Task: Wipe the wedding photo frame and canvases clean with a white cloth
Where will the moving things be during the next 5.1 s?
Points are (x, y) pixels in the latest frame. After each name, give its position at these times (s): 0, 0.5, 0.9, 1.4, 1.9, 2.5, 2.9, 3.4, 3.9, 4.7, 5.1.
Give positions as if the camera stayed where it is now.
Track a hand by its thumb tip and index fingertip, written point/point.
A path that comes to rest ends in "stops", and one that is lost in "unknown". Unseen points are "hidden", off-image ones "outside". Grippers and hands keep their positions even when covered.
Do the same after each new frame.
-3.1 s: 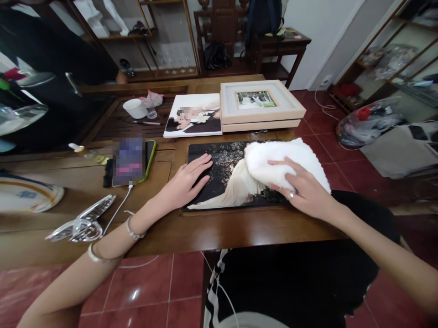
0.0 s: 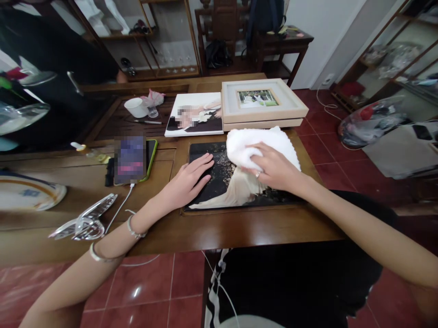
white fluffy cloth: (261, 149) (259, 169) (258, 186) (253, 142) (255, 207) (255, 144) (231, 173) (256, 177) (222, 143) (283, 143) (293, 194)
right hand: (248, 168)/(246, 168) (247, 200)/(241, 199) (249, 220)/(242, 218) (233, 155)/(233, 154) (245, 249)/(244, 246) (235, 158)/(231, 154) (218, 208)/(214, 209) (250, 210)/(241, 211) (201, 150)/(208, 158) (270, 156)/(279, 164) (287, 230)/(292, 240)

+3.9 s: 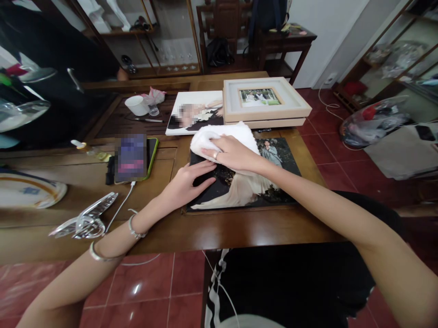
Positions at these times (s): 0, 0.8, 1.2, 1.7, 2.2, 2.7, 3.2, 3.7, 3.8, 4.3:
white fluffy cloth: (224, 142) (287, 143) (297, 194) (295, 159) (300, 152) (305, 194) (288, 139) (295, 199) (295, 210) (278, 152)
right hand: (203, 149)/(210, 157) (273, 156)/(282, 164) (290, 231)/(295, 242) (283, 177)/(294, 184) (284, 172)/(298, 181) (294, 225)/(307, 239) (271, 150)/(279, 156) (286, 235)/(287, 244) (288, 247)/(289, 257) (264, 174)/(261, 176)

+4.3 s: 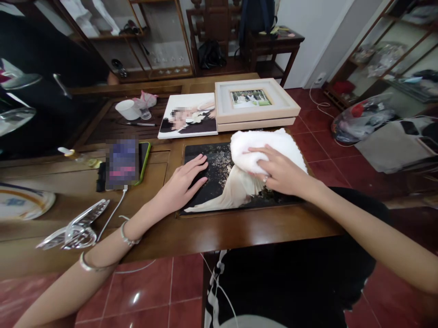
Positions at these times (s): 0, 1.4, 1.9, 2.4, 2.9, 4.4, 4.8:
white fluffy cloth: (267, 151) (266, 141) (259, 200) (262, 149) (252, 173) (251, 190) (249, 186)
right hand: (254, 173)/(252, 175) (249, 156)/(247, 157) (249, 241)/(249, 239) (247, 170)/(243, 167) (239, 206)/(236, 203) (236, 229)/(234, 225) (240, 223)/(235, 217)

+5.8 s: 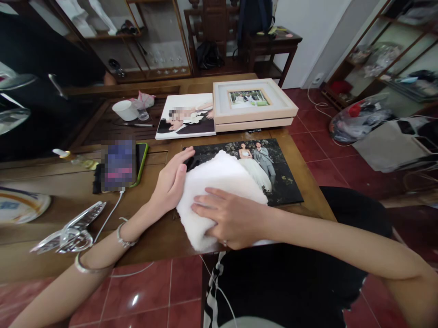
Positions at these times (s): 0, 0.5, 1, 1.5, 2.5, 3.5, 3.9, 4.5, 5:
white fluffy cloth: (220, 197) (266, 169) (219, 142) (226, 142) (282, 180) (273, 139) (290, 177) (280, 158) (276, 140)
left hand: (184, 164)/(196, 152) (205, 182)/(213, 169) stops
right hand: (215, 233)/(214, 232) (258, 196)/(259, 202) (200, 157)/(204, 159) (216, 160)/(212, 158) (279, 212)/(294, 224) (262, 156)/(270, 160) (284, 206)/(297, 220) (273, 180)/(286, 188) (264, 158)/(276, 165)

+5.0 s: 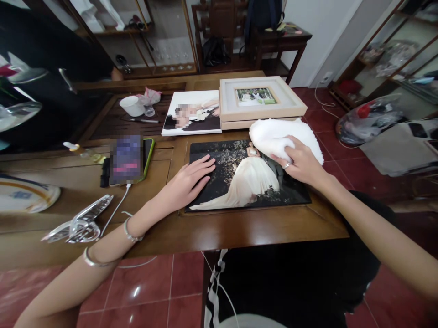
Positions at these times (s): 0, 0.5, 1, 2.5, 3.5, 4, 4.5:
white fluffy cloth: (285, 139) (293, 187) (278, 153) (258, 145) (279, 162) (228, 167) (272, 167)
left hand: (210, 178)/(219, 168) (210, 178)/(220, 168) (209, 179)/(219, 168) (209, 179)/(219, 168) (210, 178)/(219, 168) (182, 150)/(189, 142) (183, 152)/(182, 145)
right hand: (272, 157)/(284, 164) (279, 217)/(292, 229) (263, 177)/(264, 178) (240, 169)/(238, 164) (262, 183)/(262, 184) (215, 198)/(213, 195) (245, 197)/(251, 193)

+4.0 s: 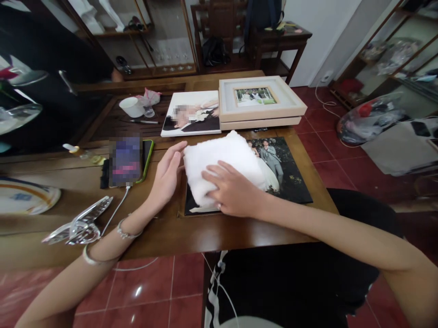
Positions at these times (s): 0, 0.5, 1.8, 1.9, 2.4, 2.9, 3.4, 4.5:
white fluffy cloth: (226, 168) (271, 168) hidden hidden (411, 188) (308, 236) (315, 241) hidden
dark wedding photo panel with stand: (248, 174) (244, 178) hidden hidden (299, 155) (270, 174) (251, 181) (247, 180)
left hand: (180, 151)/(186, 143) (181, 154)/(180, 147) (193, 160)/(195, 152) (202, 172)/(206, 157) (211, 181)/(201, 154) (220, 200)/(212, 157) (217, 198)/(212, 157) (215, 191)/(204, 154)
right hand: (213, 199)/(212, 196) (243, 199)/(249, 194) unknown

